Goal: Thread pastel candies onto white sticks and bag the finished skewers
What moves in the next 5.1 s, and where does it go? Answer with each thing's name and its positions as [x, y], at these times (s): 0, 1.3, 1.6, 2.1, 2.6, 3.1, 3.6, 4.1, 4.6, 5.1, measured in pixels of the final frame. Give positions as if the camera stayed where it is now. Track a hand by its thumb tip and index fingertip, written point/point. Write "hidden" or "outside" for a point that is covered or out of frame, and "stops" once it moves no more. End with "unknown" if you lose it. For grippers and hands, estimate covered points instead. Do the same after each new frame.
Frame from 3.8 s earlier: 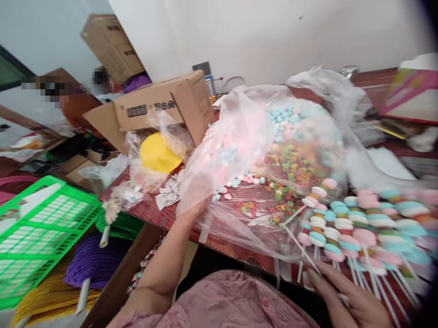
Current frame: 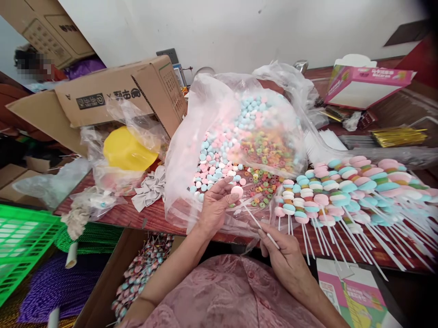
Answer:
white skewer stick: [253, 217] [250, 220] [250, 219] [260, 213] [297, 227] [281, 227] [264, 223] [272, 222] [280, 226] [277, 227]
white skewer stick: [272, 241] [264, 244] [264, 238] [284, 236] [331, 256] [306, 248] [280, 236] [296, 240] [309, 248] [306, 249]
pink and white macaron candy: [237, 192] [239, 199] [239, 197] [266, 208] [296, 221] [280, 221] [263, 219] [272, 221] [279, 223] [276, 225]
small gummy ring: hidden hidden hidden hidden hidden hidden [252, 197] [269, 212] [277, 216] [273, 217]
left hand: [240, 195]/[233, 179] [241, 203]/[243, 194] [244, 203]/[244, 192] [263, 225]/[273, 220] [251, 203]/[261, 201] [260, 202]/[265, 201] [255, 201]/[253, 197] [258, 211]/[266, 206] [233, 178]/[236, 180] [223, 177]/[221, 180]
right hand: [260, 234]/[246, 227] [255, 233]/[241, 222] [255, 230]/[242, 220] [263, 228]/[256, 239] [293, 234]/[288, 251] [280, 235]/[275, 247] [265, 230]/[269, 253] [270, 229]/[266, 245] [277, 236]/[276, 255] [274, 238]/[273, 257]

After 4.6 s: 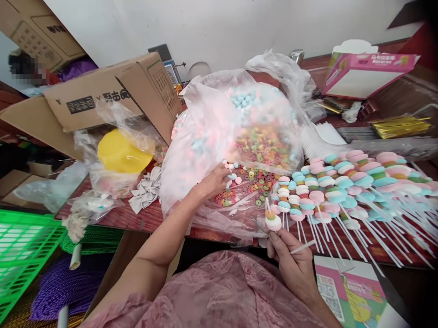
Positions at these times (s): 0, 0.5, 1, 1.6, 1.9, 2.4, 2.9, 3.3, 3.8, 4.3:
white skewer stick: [274, 225] [271, 226] [262, 232] [251, 229] [252, 226] [252, 225] [250, 223] [251, 222] [259, 228] [307, 227]
white skewer stick: [302, 247] [300, 249] [289, 253] [272, 247] [270, 245] [269, 239] [266, 242] [272, 240] [281, 243] [351, 259]
pink and white macaron candy: [273, 222] [270, 225] [261, 230] [251, 228] [252, 226] [252, 224] [250, 222] [252, 221] [257, 226] [307, 225]
small gummy ring: [271, 215] [267, 216] [258, 221] [246, 221] [247, 219] [246, 217] [243, 216] [247, 213] [274, 215] [307, 218]
pink and blue macaron candy: hidden hidden [222, 189] [232, 196] [236, 198] [236, 203] [240, 202] [242, 202] [276, 205] [309, 209]
left hand: [228, 177]/[232, 179] [217, 177]/[216, 180] [223, 190]/[224, 188] [234, 195]/[230, 184] [239, 202]/[230, 186] [238, 209]/[245, 202] [234, 210]/[246, 206] [237, 206]/[230, 183] [251, 223]/[263, 214] [262, 197]/[270, 190]
right hand: [271, 235]/[270, 254] [268, 237]/[267, 256] [260, 243]/[261, 259] [254, 241]/[256, 259] [254, 239]/[257, 257] [254, 235]/[255, 252] [254, 235]/[249, 247] [252, 232]/[249, 247] [258, 235]/[255, 251] [294, 232]/[287, 242]

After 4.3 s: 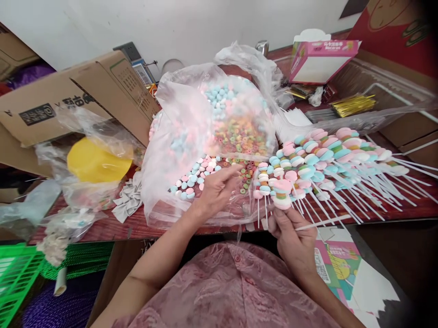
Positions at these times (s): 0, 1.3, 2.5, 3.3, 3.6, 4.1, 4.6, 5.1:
white skewer stick: [282, 204] [241, 212] [236, 203] [256, 201] [243, 208] [237, 212] [235, 213] [231, 211]
white skewer stick: [318, 224] [251, 225] [253, 211] [280, 212] [265, 219] [255, 220] [251, 221] [245, 224]
pink and white macaron candy: [282, 202] [241, 212] [238, 204] [255, 201] [243, 208] [237, 211] [235, 213] [233, 212]
small gummy ring: [282, 196] [237, 208] [235, 198] [255, 195] [241, 203] [235, 206] [232, 207] [229, 208]
pink and blue macaron candy: [283, 188] [232, 203] [234, 192] [255, 190] [238, 197] [232, 201] [228, 202] [225, 202]
green gummy ring: hidden [220, 193] [229, 189] [253, 184] [236, 192] [228, 197] [225, 199] [221, 198]
blue and white macaron candy: hidden hidden hidden hidden hidden hidden [193, 195] [206, 188]
left hand: [241, 184]/[249, 176] [226, 199]/[224, 193] [229, 190]/[234, 189] [195, 193]/[197, 187] [192, 196]/[194, 189] [193, 198]/[198, 195] [186, 203]/[200, 193] [206, 193]/[209, 180]
right hand: [272, 211]/[267, 221] [246, 222]/[240, 230] [235, 210]/[239, 227] [251, 210]/[252, 222] [240, 218]/[244, 233] [237, 221]/[242, 235] [235, 223]/[239, 236] [235, 222]/[238, 236]

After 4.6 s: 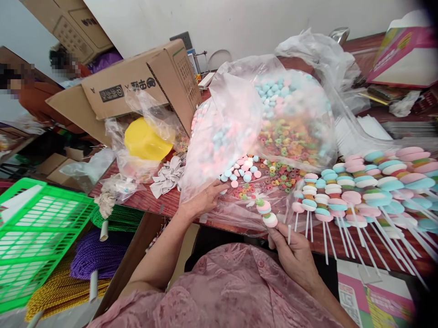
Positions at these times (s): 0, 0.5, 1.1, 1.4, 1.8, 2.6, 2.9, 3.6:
white skewer stick: [289, 234] [282, 236] [284, 238] [285, 243] [283, 237] [275, 233] [265, 231] [282, 238]
green gummy ring: [260, 202] [256, 200] [261, 201] [262, 202] [261, 201] [261, 202] [260, 201] [264, 194]
blue and white macaron candy: [224, 190] [246, 187] [254, 189] [257, 191] [258, 195] [260, 198] [258, 197] [263, 189]
left hand: [216, 196]/[232, 190] [248, 192]/[249, 180] [258, 196]/[256, 181] [259, 196]/[259, 184] [256, 199]/[264, 191] [261, 193]/[265, 192] [257, 185]/[262, 190] [264, 182]/[265, 194]
right hand: [269, 230]/[271, 246] [270, 229]/[271, 245] [276, 231]/[270, 241] [278, 232]/[270, 241] [277, 228]/[265, 232] [276, 227]/[262, 227] [270, 226]/[257, 226] [276, 229]/[260, 224]

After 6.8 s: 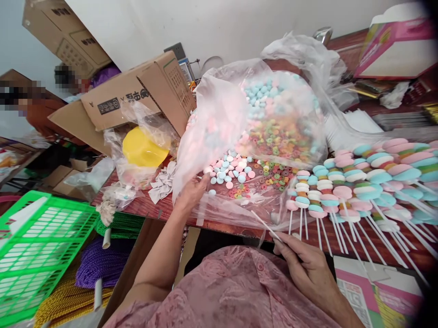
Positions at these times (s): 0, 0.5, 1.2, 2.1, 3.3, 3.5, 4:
white skewer stick: [267, 227] [264, 210] [262, 210] [256, 209] [295, 216] [290, 216] [294, 221]
white macaron candy: hidden [248, 188] [248, 190] [249, 189] [295, 206] [289, 210] [293, 215]
right hand: [280, 244]/[268, 234] [280, 230]/[266, 210] [277, 229]/[263, 212] [261, 221]/[250, 209] [289, 221]/[287, 233] [285, 228]/[285, 243] [290, 233]/[286, 243]

